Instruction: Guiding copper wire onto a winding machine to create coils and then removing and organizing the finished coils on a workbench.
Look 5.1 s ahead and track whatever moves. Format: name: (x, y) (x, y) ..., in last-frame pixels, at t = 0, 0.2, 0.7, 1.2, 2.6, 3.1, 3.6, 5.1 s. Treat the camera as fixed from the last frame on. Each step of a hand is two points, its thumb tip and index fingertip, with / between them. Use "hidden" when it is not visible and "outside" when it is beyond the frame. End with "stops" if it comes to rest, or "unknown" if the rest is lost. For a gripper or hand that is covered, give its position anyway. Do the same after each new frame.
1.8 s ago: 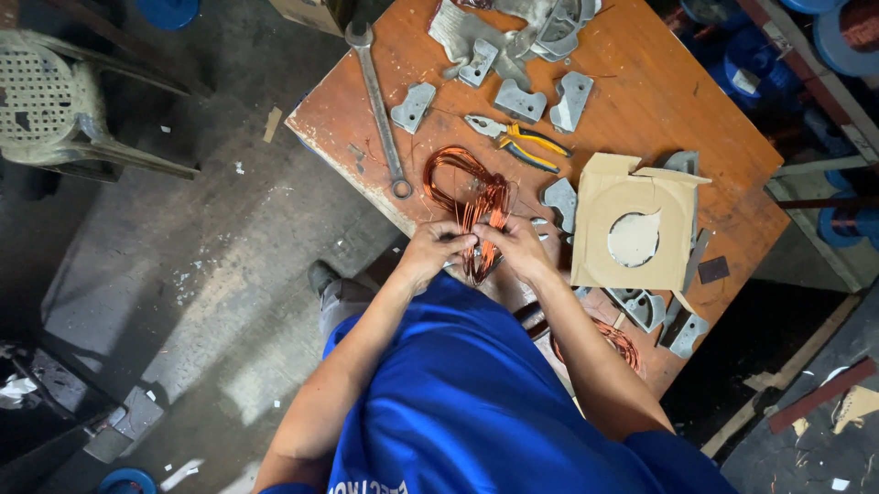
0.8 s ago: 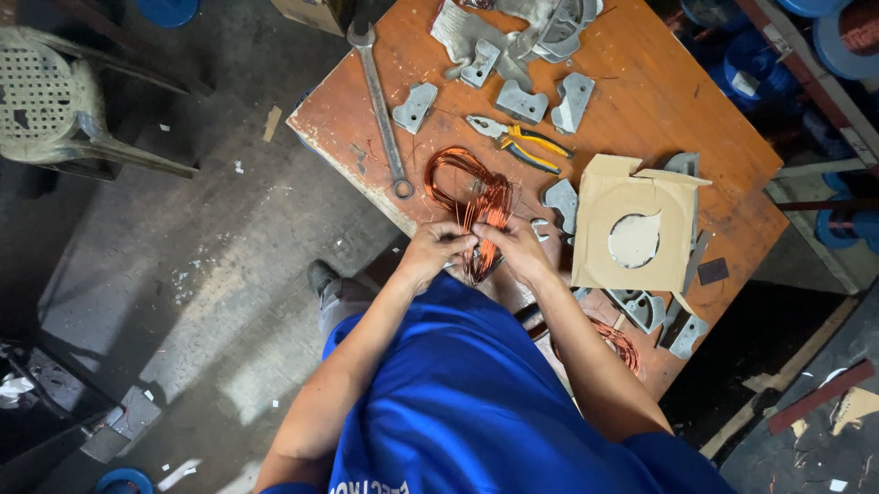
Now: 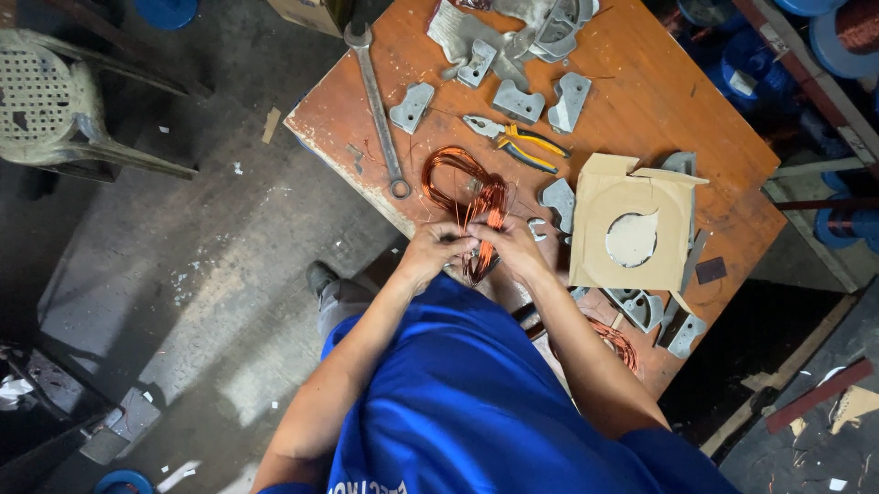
copper wire coil bundle: (485, 224) (487, 224) (490, 224) (487, 224) (492, 179) (471, 191) (465, 190) hidden
left hand: (478, 243)/(473, 239) (474, 231)/(473, 231) (474, 238)/(472, 232) (476, 242)/(472, 236) (467, 227)/(469, 224) (438, 229)/(440, 228) (312, 304)/(319, 302) outside
right hand: (471, 227)/(469, 224) (474, 224)/(473, 220) (485, 224)/(483, 221) (469, 222)/(469, 222) (491, 195)/(492, 199) (442, 219)/(446, 210) (441, 219)/(447, 200) (44, 457)/(38, 450)

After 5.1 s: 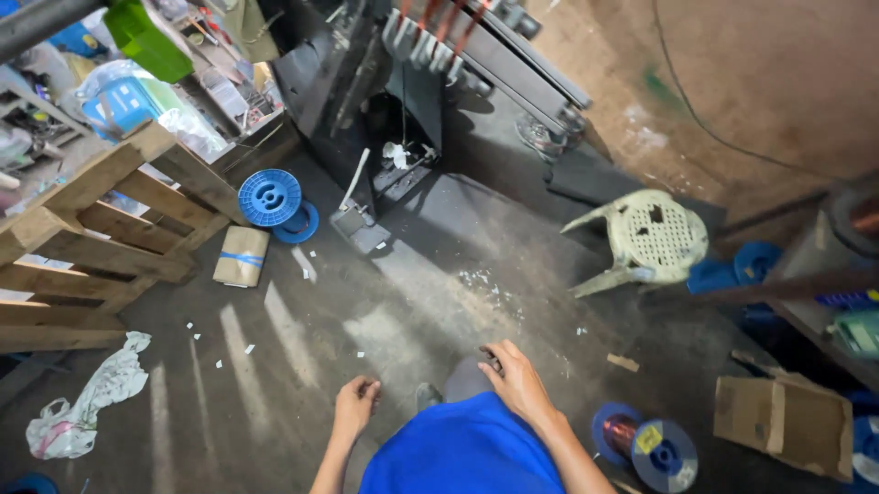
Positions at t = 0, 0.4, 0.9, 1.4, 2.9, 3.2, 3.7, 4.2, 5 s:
left hand: (378, 381)/(382, 387) (385, 245)/(386, 253) outside outside (414, 3)/(413, 6) (413, 0)/(413, 0) (416, 5)/(412, 5) (415, 2)/(411, 7) outside
right hand: (482, 365)/(480, 352) (441, 260)/(439, 248) (417, 67)/(418, 53) (415, 10)/(421, 12) (424, 28)/(423, 29) (421, 26)/(423, 28) (424, 26)/(424, 29) (416, 8)/(418, 14) (401, 22)/(400, 17)

